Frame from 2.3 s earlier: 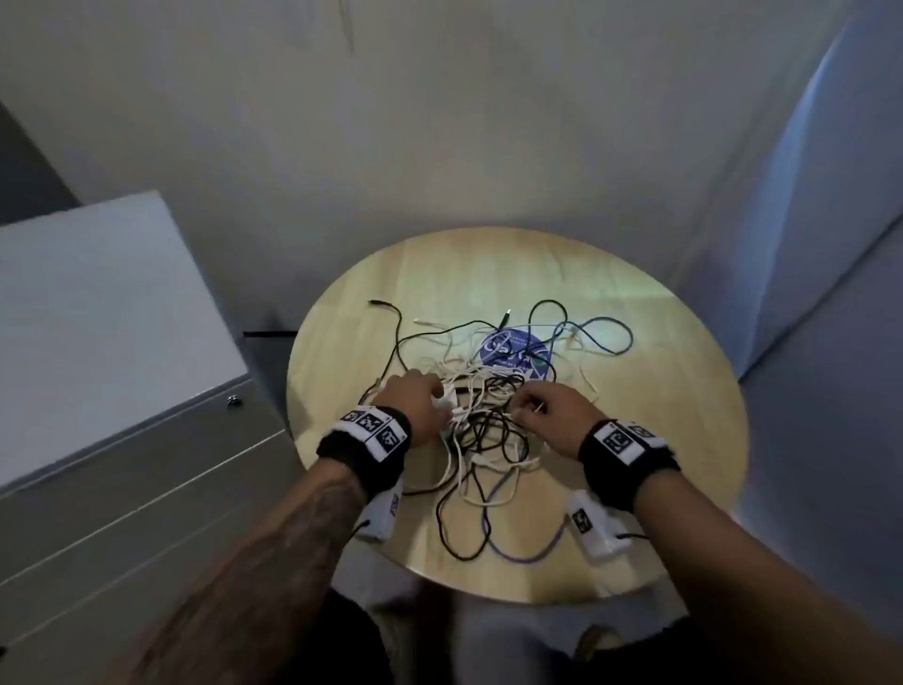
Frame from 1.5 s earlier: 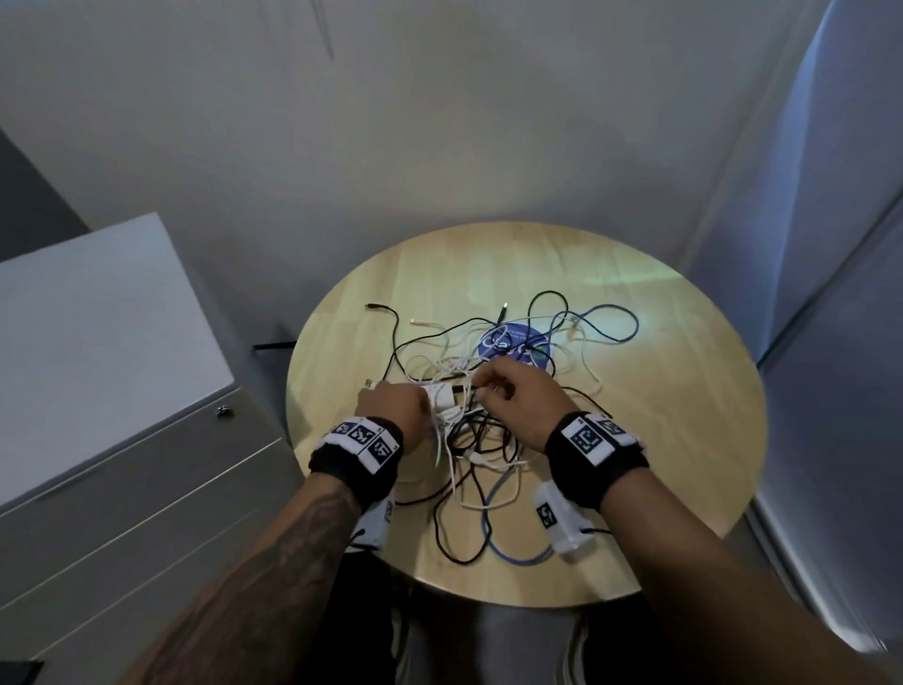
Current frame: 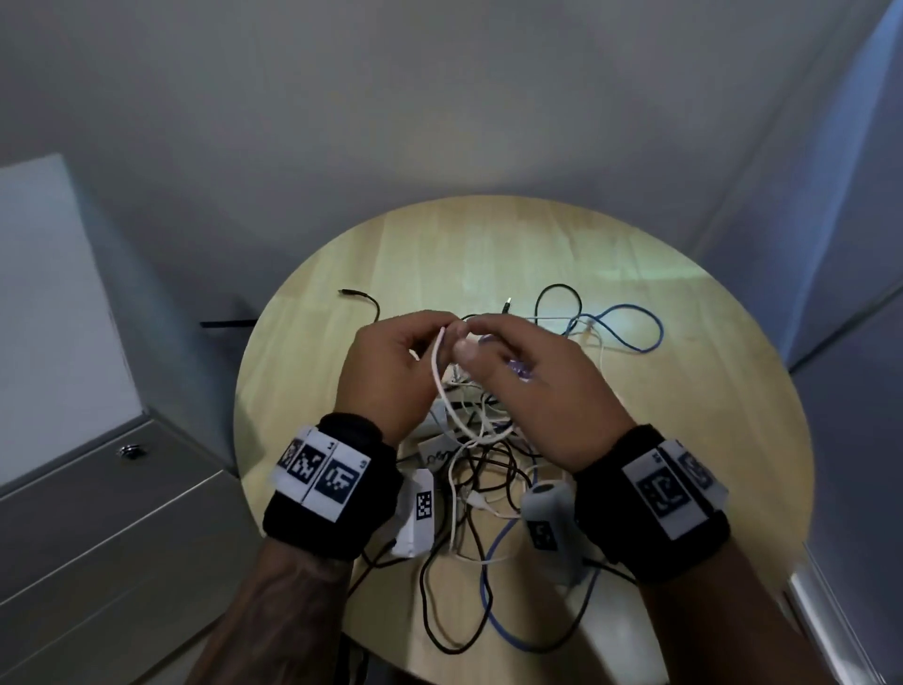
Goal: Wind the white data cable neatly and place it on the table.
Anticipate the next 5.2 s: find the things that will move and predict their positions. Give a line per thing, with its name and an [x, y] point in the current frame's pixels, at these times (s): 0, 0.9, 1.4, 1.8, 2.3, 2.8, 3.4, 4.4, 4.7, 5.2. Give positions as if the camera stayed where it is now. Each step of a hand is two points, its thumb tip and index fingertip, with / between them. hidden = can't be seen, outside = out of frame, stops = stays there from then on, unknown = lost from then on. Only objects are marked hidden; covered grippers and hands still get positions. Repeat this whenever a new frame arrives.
white USB data cable: [449, 395] [525, 312] [454, 300] [386, 274] [377, 296] [331, 306] [536, 295] [497, 309] [465, 327] [451, 332]
left hand: [460, 326]/[467, 330] [465, 360]/[449, 374] [462, 306]/[474, 347] [396, 267]/[421, 303] [369, 266]/[383, 285] [303, 258]/[299, 275] [503, 328]/[534, 349] [460, 335]/[477, 361] [457, 330]/[477, 357] [431, 299]/[446, 295]
right hand: [463, 346]/[458, 328] [671, 272]/[651, 271] [543, 315]/[546, 297] [457, 410]/[451, 376] [458, 418]/[449, 382] [531, 358]/[528, 361] [609, 258]/[583, 269] [584, 319]/[567, 284] [493, 335]/[480, 340] [477, 359]/[462, 362]

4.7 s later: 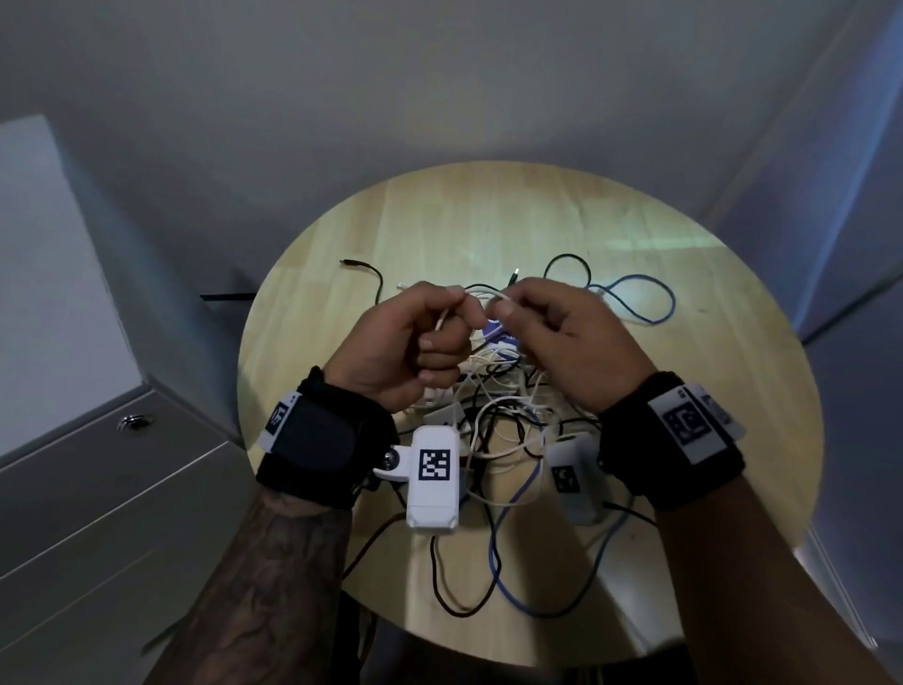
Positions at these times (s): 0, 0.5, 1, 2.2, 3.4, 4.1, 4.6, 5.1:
white USB data cable: [473, 294] [458, 300] [450, 330] [496, 302] [486, 311] [417, 297] [516, 291] [460, 295]
left hand: [465, 298]/[485, 325] [437, 265]/[453, 260] [423, 274]/[446, 272] [491, 308]/[501, 335] [484, 302]/[505, 331] [363, 246]/[377, 230] [491, 300]/[510, 330] [441, 251]/[470, 248]
right hand: [502, 303]/[488, 309] [484, 329]/[468, 332] [491, 364]/[492, 372] [526, 275]/[519, 285] [520, 284]/[511, 286] [462, 350]/[467, 366] [565, 225]/[550, 265] [480, 316]/[474, 340]

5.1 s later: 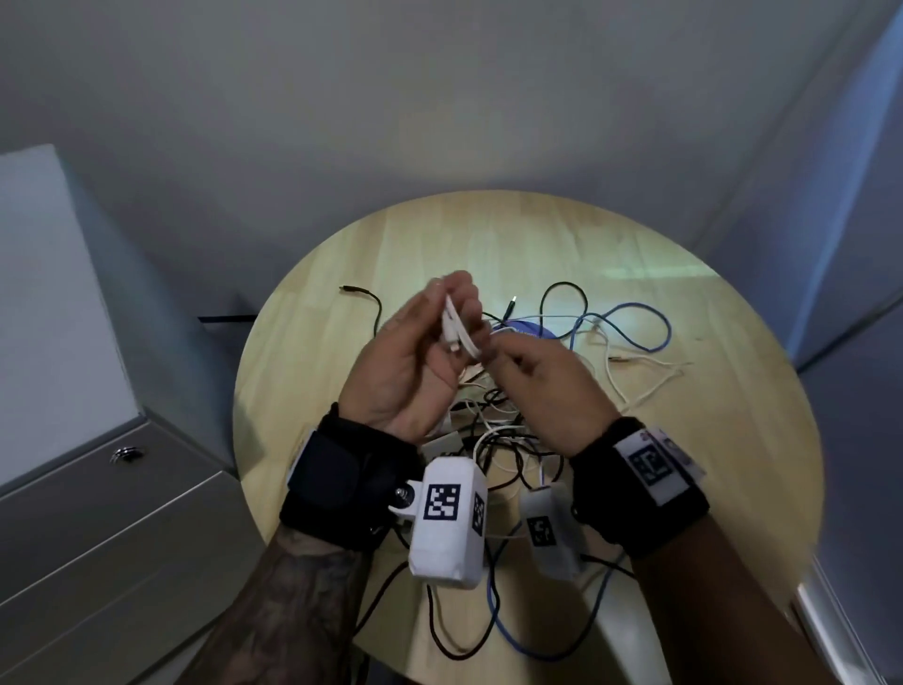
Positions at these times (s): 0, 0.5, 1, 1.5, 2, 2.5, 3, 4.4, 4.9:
white USB data cable: [460, 328] [482, 333] [493, 330] [450, 334] [455, 305] [448, 314] [487, 351] [491, 357] [469, 335]
left hand: [442, 286]/[470, 283] [480, 327]/[498, 343] [486, 334]/[520, 338] [439, 307]/[461, 302] [435, 297]/[463, 293] [441, 307]/[460, 311] [466, 309]/[464, 348] [470, 319]/[477, 356] [443, 296]/[468, 325]
right hand: [480, 348]/[473, 372] [498, 330]/[488, 352] [521, 313]/[503, 316] [472, 380]/[478, 403] [503, 340]/[484, 335] [490, 348]/[466, 354] [508, 338]/[483, 340] [521, 328]/[505, 320] [482, 341]/[485, 288]

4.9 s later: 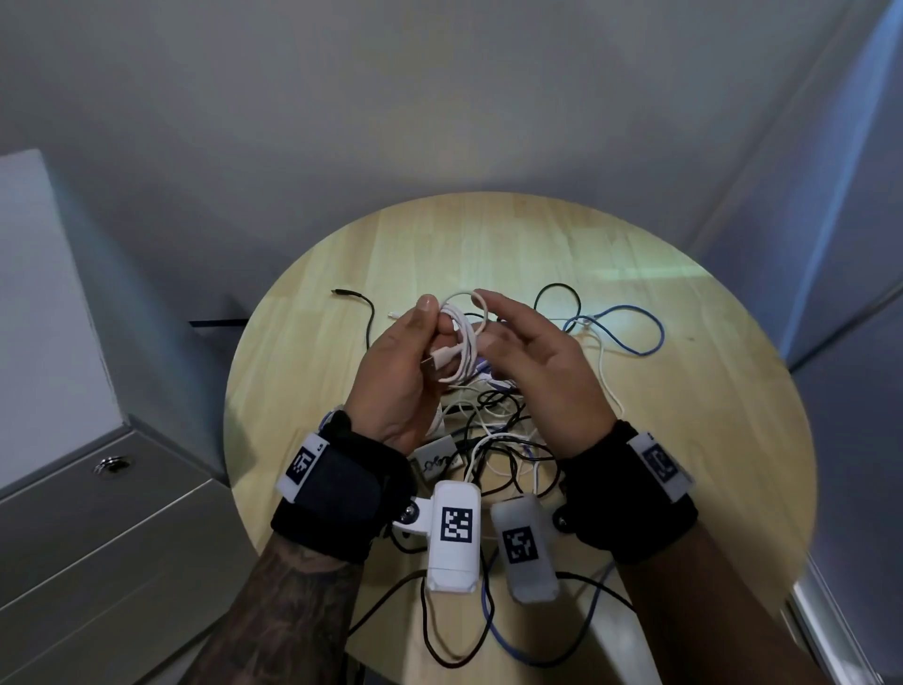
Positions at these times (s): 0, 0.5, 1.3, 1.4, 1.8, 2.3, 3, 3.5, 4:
white USB data cable: [460, 339] [488, 353] [488, 372] [491, 376] [483, 376] [478, 372] [487, 378] [490, 371] [465, 344]
left hand: [433, 300]/[459, 329] [474, 314]/[485, 326] [509, 369]/[494, 375] [504, 362]/[494, 377] [500, 370]/[484, 387] [504, 377]/[482, 390] [505, 354]/[509, 398] [482, 348]/[481, 380] [445, 317]/[463, 345]
right hand: [473, 345]/[475, 292] [489, 317]/[486, 307] [494, 341]/[497, 336] [501, 339]/[508, 331] [486, 352]/[491, 326] [500, 353]/[490, 351] [499, 325]/[492, 349] [575, 292]/[567, 297] [504, 323]/[488, 327]

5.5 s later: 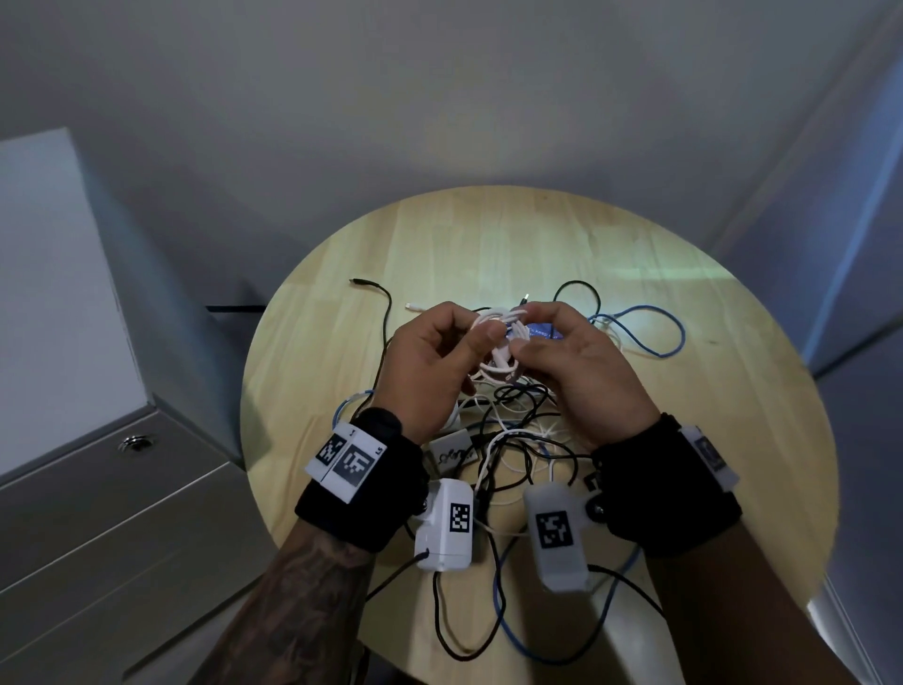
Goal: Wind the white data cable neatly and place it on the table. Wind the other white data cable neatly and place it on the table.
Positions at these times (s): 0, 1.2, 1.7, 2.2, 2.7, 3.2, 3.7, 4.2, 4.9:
white USB data cable: [499, 343] [498, 342] [485, 346] [311, 346] [314, 333] [308, 334] [320, 338] [411, 315] [485, 339]
left hand: [498, 324]/[495, 338] [480, 320]/[496, 312] [471, 335]/[484, 343] [297, 345]/[299, 344] [299, 324]/[284, 318] [298, 340]/[271, 312] [351, 374]/[333, 363] [405, 323]/[404, 332] [463, 335]/[472, 340]
right hand: [513, 346]/[511, 320] [515, 329]/[500, 351] [509, 339]/[499, 333] [563, 403]/[566, 404] [546, 399]/[549, 401] [517, 386]/[518, 378] [514, 377]/[511, 372] [488, 334]/[491, 302] [495, 321]/[490, 336]

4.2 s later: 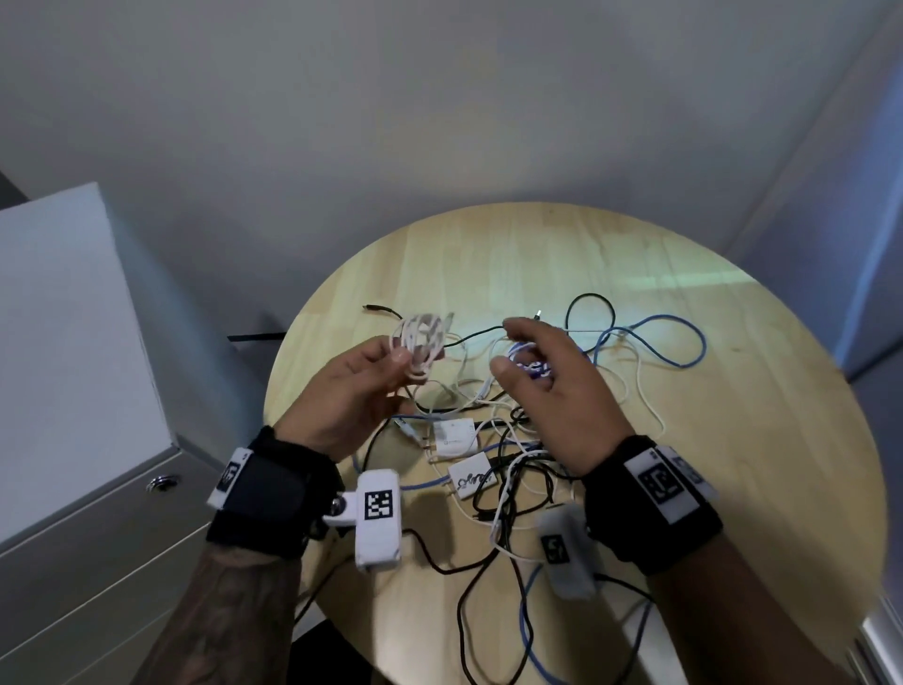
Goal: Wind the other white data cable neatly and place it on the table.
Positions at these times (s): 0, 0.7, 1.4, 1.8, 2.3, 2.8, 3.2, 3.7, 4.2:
white USB data cable: [422, 343] [496, 364] [480, 345] [506, 347] [492, 335] [517, 337] [497, 360] [526, 406] [510, 366]
left hand: [416, 352]/[416, 360] [474, 361]/[484, 365] [460, 350]/[477, 363] [481, 352]/[497, 356] [473, 340]/[480, 336] [503, 355]/[486, 324] [479, 361]/[498, 360] [514, 392]/[520, 411] [489, 354]/[501, 383]
right hand: [499, 359]/[501, 326] [505, 346]/[502, 360] [531, 360]/[517, 350] [527, 341]/[513, 329] [543, 329]/[540, 345] [526, 344]/[515, 354] [510, 366]/[499, 378] [524, 342]/[512, 340] [543, 346]/[542, 337]

